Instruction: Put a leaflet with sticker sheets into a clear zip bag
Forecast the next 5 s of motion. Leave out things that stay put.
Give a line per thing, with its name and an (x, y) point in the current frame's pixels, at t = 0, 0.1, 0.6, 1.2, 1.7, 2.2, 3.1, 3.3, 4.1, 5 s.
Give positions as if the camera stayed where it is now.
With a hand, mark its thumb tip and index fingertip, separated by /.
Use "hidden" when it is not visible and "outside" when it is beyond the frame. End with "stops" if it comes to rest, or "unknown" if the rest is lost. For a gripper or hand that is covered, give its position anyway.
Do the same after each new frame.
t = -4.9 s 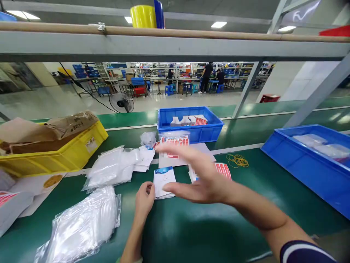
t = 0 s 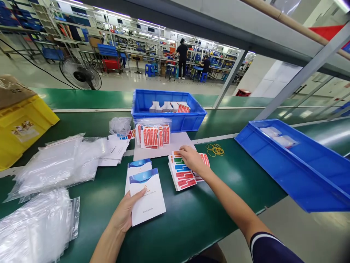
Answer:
white and blue leaflet: (147, 195) (147, 196) (144, 196) (140, 204) (132, 211) (147, 216) (149, 216) (148, 214) (152, 219) (138, 196)
multicolour sticker sheet: (183, 172) (183, 172) (184, 166) (161, 193) (137, 188) (137, 205) (149, 201) (151, 203) (163, 200) (127, 174)
multicolour sticker sheet: hidden hidden hidden hidden hidden hidden hidden (154, 182) (170, 173) (183, 169)
left hand: (150, 191)/(148, 184) (150, 191)/(148, 185) (148, 186)/(145, 184) (146, 192)/(141, 179) (133, 186)/(137, 182) (137, 192)/(142, 187) (138, 202)/(145, 196) (138, 203)/(146, 200) (150, 198)/(154, 192) (134, 182)/(131, 174)
right hand: (182, 154)/(177, 154) (182, 155)/(177, 153) (185, 150)/(187, 152) (155, 168)/(155, 171) (155, 178)/(151, 167) (147, 201)/(145, 181) (160, 177)/(157, 185) (158, 178)/(156, 187) (181, 157)/(178, 162) (206, 167)/(201, 161)

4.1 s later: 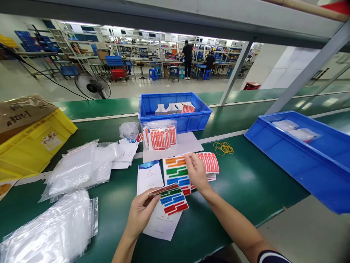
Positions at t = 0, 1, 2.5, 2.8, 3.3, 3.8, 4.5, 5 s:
white and blue leaflet: (163, 218) (148, 196) (164, 208) (161, 202) (159, 201) (165, 205) (161, 199) (142, 212)
multicolour sticker sheet: (173, 199) (139, 174) (187, 167) (178, 175) (173, 178) (167, 176) (166, 187) (144, 210)
multicolour sticker sheet: (177, 173) (191, 170) stops
red sticker sheet: (208, 162) (209, 160) (158, 187) (155, 184) (157, 186) (159, 183) (161, 196) (145, 211)
left hand: (159, 197)/(163, 192) (144, 183)/(141, 175) (155, 191)/(155, 185) (152, 187)/(152, 182) (153, 189)/(153, 181) (161, 191)/(162, 182) (145, 186)/(153, 184) (135, 221)/(147, 212)
right hand: (187, 156)/(185, 162) (214, 166)/(209, 160) (192, 170)/(191, 166) (184, 182)/(181, 178) (182, 179)/(177, 174) (164, 184)/(165, 177) (162, 192)/(170, 177) (164, 205)/(177, 174)

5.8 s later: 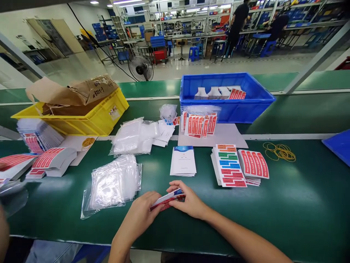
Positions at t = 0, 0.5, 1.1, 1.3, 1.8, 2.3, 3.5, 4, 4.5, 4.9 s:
white and blue leaflet: (168, 197) (176, 189) (179, 193) (182, 189) (181, 189) (179, 196) (179, 200) (178, 202) (187, 199) (205, 199)
multicolour sticker sheet: (178, 191) (176, 193) (188, 195) (190, 193) (190, 194) (189, 203) (191, 207) (189, 210) (192, 203) (217, 210)
red sticker sheet: (166, 205) (173, 196) (174, 198) (177, 192) (177, 193) (175, 199) (175, 205) (174, 207) (184, 204) (198, 199)
clear zip bag: (112, 184) (112, 184) (113, 182) (113, 186) (153, 194) (169, 184) (168, 202) (170, 208) (103, 193) (159, 206)
left hand: (165, 202)/(162, 207) (120, 194)/(112, 196) (119, 195)/(119, 199) (133, 195)/(134, 196) (177, 198)/(175, 205) (181, 199)/(178, 207) (180, 208)/(174, 213) (168, 205)/(163, 214) (122, 210)/(117, 209) (175, 205)/(175, 211)
right hand: (171, 203)/(169, 186) (179, 197)/(174, 194) (182, 196)/(184, 177) (186, 192)/(197, 169) (185, 192)/(179, 187) (183, 197)/(180, 202) (184, 199)/(184, 206) (182, 203)/(182, 209) (196, 209)/(193, 184) (209, 207)/(202, 200)

